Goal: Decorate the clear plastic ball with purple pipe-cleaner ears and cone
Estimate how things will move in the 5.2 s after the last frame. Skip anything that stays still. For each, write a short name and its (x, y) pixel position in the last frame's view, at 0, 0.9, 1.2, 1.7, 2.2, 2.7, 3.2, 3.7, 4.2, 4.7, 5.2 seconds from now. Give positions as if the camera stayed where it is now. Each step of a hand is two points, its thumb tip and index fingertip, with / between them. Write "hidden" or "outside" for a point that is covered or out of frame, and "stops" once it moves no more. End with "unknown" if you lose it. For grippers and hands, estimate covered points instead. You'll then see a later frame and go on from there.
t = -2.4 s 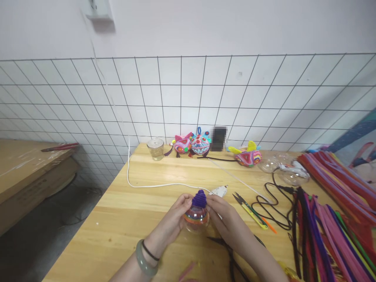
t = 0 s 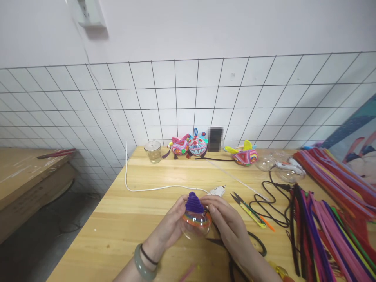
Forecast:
clear plastic ball with rainbow stripes and purple ear: (196, 222) (196, 224) (197, 227) (199, 225) (201, 227) (201, 228) (202, 230) (194, 216) (195, 216) (197, 220) (197, 221)
left hand: (189, 204)/(195, 201) (187, 202)/(202, 207) (188, 204)/(201, 207) (190, 203)/(201, 205) (195, 207)/(200, 205) (197, 208)/(199, 205) (199, 211)/(201, 208) (186, 198)/(196, 199) (187, 199)/(193, 199) (191, 203)/(196, 201) (192, 203)/(195, 201)
right hand: (210, 207)/(198, 205) (211, 222)/(201, 203) (216, 211)/(211, 202) (209, 200)/(205, 196) (205, 206)/(201, 209) (206, 207)/(201, 207) (205, 206)/(202, 215) (214, 197)/(203, 197) (208, 202)/(200, 201) (205, 205)/(200, 207) (205, 205)/(199, 208)

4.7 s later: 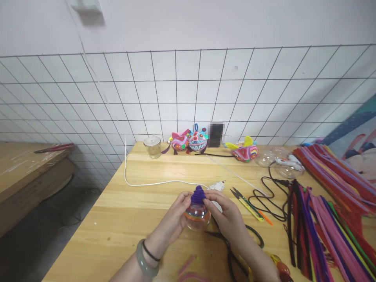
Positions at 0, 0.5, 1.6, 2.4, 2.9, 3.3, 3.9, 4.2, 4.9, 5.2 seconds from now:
clear plastic ball with rainbow stripes and purple ear: (197, 215) (197, 215) (199, 214) (193, 206) (187, 205) (192, 207) (194, 207) (191, 203) stops
left hand: (192, 198)/(196, 196) (192, 198)/(195, 196) (192, 200)/(195, 194) (184, 193)/(190, 188) (171, 200)/(188, 189) (184, 219)/(186, 188) (188, 227)/(188, 188) (186, 208)/(187, 182) (190, 207)/(189, 183) (192, 211)/(192, 188)
right hand: (205, 200)/(200, 201) (205, 200)/(199, 202) (206, 198)/(201, 200) (210, 197)/(204, 192) (192, 226)/(198, 193) (194, 227)/(204, 201) (198, 226)/(206, 203) (197, 216)/(198, 189) (197, 209)/(195, 189) (202, 207)/(202, 185)

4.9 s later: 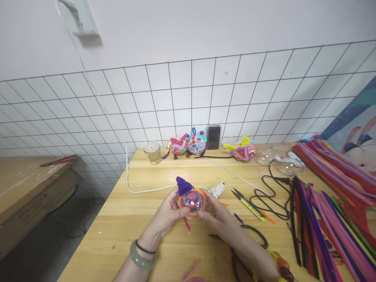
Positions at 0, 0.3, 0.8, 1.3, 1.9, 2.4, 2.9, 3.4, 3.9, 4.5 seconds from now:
clear plastic ball with rainbow stripes and purple ear: (192, 203) (194, 204) (203, 219) (203, 218) (182, 191) stops
left hand: (190, 210)/(189, 187) (193, 214)/(192, 191) (207, 235)/(208, 205) (204, 231)/(203, 201) (185, 199)/(178, 182) (185, 199)/(179, 181) (184, 199)/(181, 182) (182, 197)/(180, 183) (182, 194)/(178, 182) (181, 193)/(173, 180)
right hand: (198, 212)/(194, 192) (202, 209)/(202, 188) (204, 203)/(200, 204) (205, 203)/(201, 200) (210, 196)/(206, 191) (211, 195)/(206, 190) (228, 198)/(222, 194) (328, 205)/(313, 195) (319, 217)/(321, 227) (305, 213)/(320, 225)

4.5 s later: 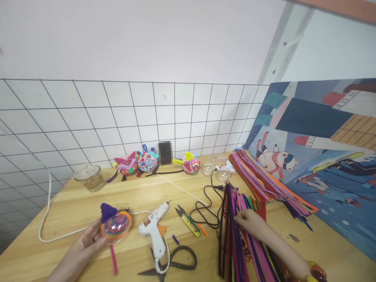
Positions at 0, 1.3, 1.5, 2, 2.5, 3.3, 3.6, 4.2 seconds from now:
long purple pipe cleaner: hidden (188, 227) (174, 231) (156, 221) (159, 228) (158, 232) (156, 236) (155, 236)
left hand: (109, 231)/(109, 212) (96, 231)/(100, 218) (89, 231)/(95, 235) (114, 249)/(120, 250) (115, 253)/(125, 251) (119, 265)/(122, 269) (123, 265)/(123, 274) (124, 263)/(123, 274)
right hand: (234, 217)/(242, 227) (197, 239)/(191, 236) (182, 238)/(178, 233) (156, 225)/(153, 225) (138, 239)/(134, 238) (132, 244)/(137, 246) stops

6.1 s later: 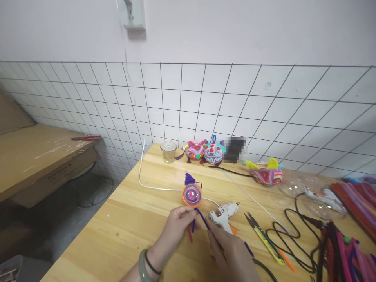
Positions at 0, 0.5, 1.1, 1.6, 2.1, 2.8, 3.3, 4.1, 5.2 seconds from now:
left hand: (198, 211)/(200, 219) (196, 208)/(198, 212) (197, 209)/(198, 219) (198, 212)/(202, 211) (198, 211)/(199, 213) (198, 211)/(200, 211) (193, 207)/(203, 211) (198, 220)/(200, 219) (201, 217)/(202, 218)
right hand: (212, 235)/(202, 220) (211, 237)/(197, 222) (207, 235)/(197, 226) (209, 231)/(200, 223) (207, 231)/(202, 241) (208, 231)/(200, 236) (210, 230)/(206, 242) (209, 233)/(203, 243) (213, 229)/(207, 234)

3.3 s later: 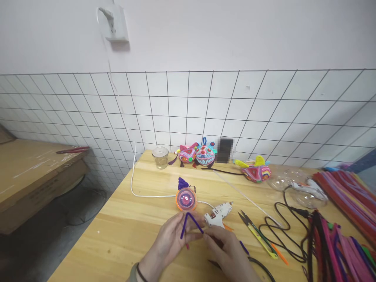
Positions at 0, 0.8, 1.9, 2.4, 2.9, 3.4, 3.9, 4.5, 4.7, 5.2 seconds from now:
long purple pipe cleaner: (202, 231) (202, 236) (205, 230) (205, 229) (214, 248) (206, 250) (189, 245) (185, 253) (185, 256) (188, 237)
left hand: (186, 213)/(196, 215) (191, 225)/(194, 224) (195, 221)/(196, 222) (196, 222)/(197, 223) (203, 237)/(209, 232) (205, 238)/(213, 233) (193, 218)/(194, 223) (195, 223)/(195, 231) (195, 223)/(197, 232) (193, 218)/(197, 223)
right hand: (204, 234)/(202, 247) (203, 237)/(199, 248) (208, 233)/(202, 239) (207, 232)/(203, 240) (207, 222)/(207, 233) (207, 219)/(208, 231) (201, 228)/(201, 225) (200, 237)/(196, 235) (199, 239)/(196, 235) (207, 229)/(205, 225)

